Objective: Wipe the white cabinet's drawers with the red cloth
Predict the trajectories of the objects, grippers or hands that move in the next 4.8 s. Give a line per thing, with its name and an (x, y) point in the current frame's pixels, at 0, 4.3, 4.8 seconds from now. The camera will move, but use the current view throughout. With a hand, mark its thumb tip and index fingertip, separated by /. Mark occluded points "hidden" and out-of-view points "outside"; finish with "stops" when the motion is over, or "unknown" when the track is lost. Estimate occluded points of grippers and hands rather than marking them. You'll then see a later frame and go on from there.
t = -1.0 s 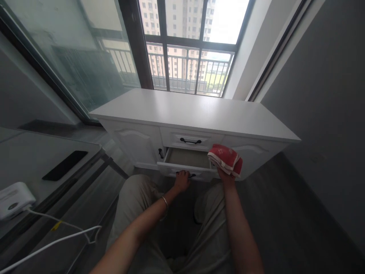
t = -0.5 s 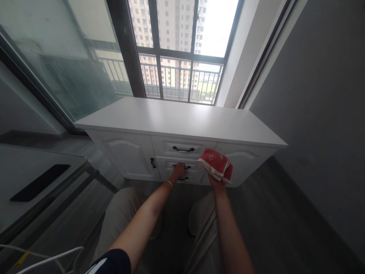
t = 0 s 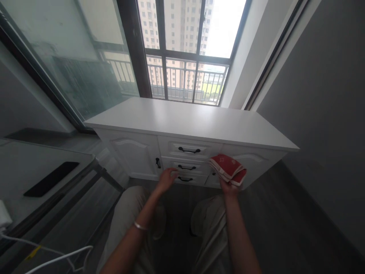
left hand: (174, 173)/(176, 170) (137, 189)/(138, 188) (137, 190)/(138, 188)

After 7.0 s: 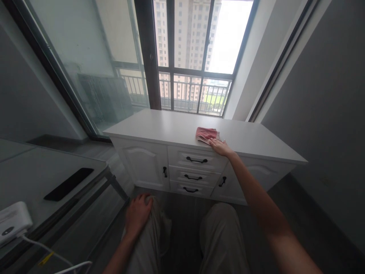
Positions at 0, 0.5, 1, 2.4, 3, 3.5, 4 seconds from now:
right hand: (209, 141)/(206, 139) (221, 191)/(215, 201) (212, 200)/(213, 213) (215, 201)/(215, 213) stops

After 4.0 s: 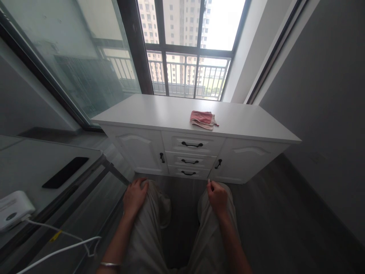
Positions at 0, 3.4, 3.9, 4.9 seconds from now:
white drawer with black handle: (192, 143) (192, 143) (191, 144) (191, 159)
left hand: (146, 181)/(147, 180) (189, 191)/(181, 186) (193, 154)/(194, 146) (192, 175)/(193, 164)
right hand: (210, 181)/(210, 191) (209, 181)/(209, 191) (208, 181)/(209, 192) (226, 185)/(224, 196)

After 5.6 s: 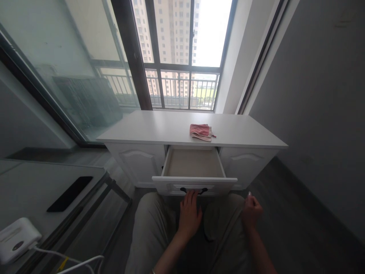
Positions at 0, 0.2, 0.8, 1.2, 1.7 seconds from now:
left hand: (196, 207)/(198, 192) (197, 208)/(199, 192) (143, 197)/(140, 193) (148, 195)/(144, 193) (147, 194)/(144, 193)
right hand: (250, 192)/(247, 203) (250, 173)/(246, 184) (193, 127)/(199, 120) (191, 138)/(196, 128) (196, 131)/(195, 129)

